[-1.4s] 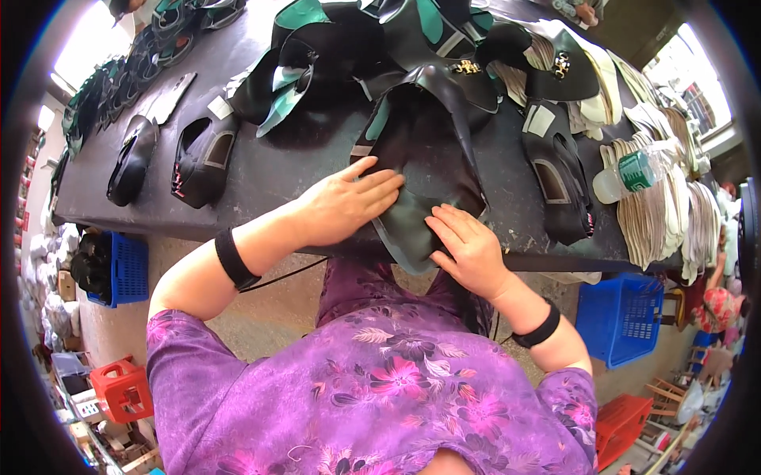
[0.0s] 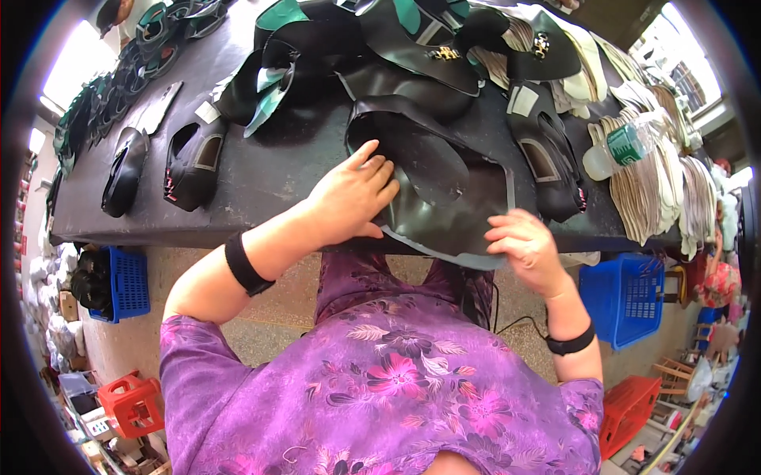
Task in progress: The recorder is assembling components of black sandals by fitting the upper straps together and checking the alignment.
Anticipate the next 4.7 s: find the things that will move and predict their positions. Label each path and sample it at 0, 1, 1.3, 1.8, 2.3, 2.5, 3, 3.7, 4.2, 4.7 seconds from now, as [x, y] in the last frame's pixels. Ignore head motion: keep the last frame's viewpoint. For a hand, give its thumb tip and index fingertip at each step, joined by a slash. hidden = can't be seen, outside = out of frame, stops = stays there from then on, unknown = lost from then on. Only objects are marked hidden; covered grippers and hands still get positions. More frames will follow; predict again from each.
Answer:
black sandal upper with gold buckle: [430, 188] [412, 181] [418, 174] [400, 80] [410, 91] [422, 107] [400, 109] [399, 112] [394, 94] [442, 159]
left hand: [376, 232]/[397, 183] [341, 264]/[364, 194] [299, 214]/[297, 200] [393, 194]/[406, 162] [391, 193]/[407, 164] [384, 207]/[404, 167] [382, 205]/[418, 169] [391, 205]/[426, 181] [379, 200]/[394, 176] [386, 158]/[403, 145]
right hand: [502, 245]/[495, 245] [421, 262]/[409, 224] [380, 237]/[360, 201] [415, 192]/[415, 176] [467, 199]/[469, 187] [468, 195]/[470, 184] [452, 189]/[444, 185] [450, 204]/[444, 184] [439, 196]/[442, 190] [491, 263]/[478, 242]

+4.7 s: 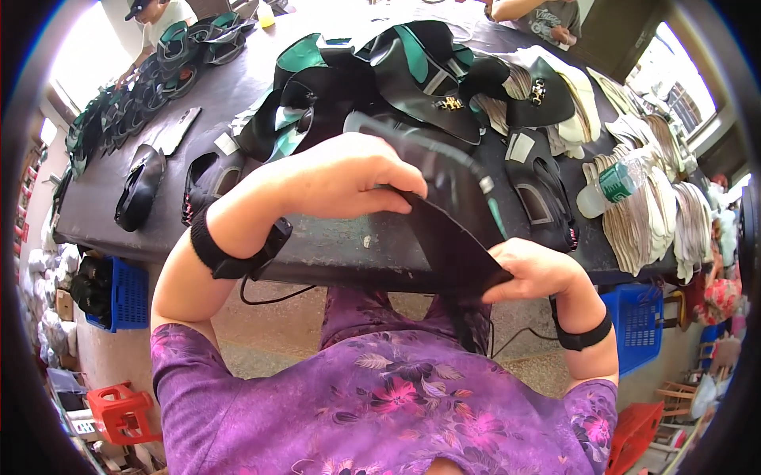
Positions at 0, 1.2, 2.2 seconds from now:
black sandal upper with gold buckle: [446, 208] [467, 200] [296, 124]
left hand: [398, 207]/[413, 196] [456, 318]/[455, 284] [343, 305]/[339, 288]
right hand: [488, 301]/[477, 282] [526, 185]/[516, 210] [512, 217]/[500, 187]

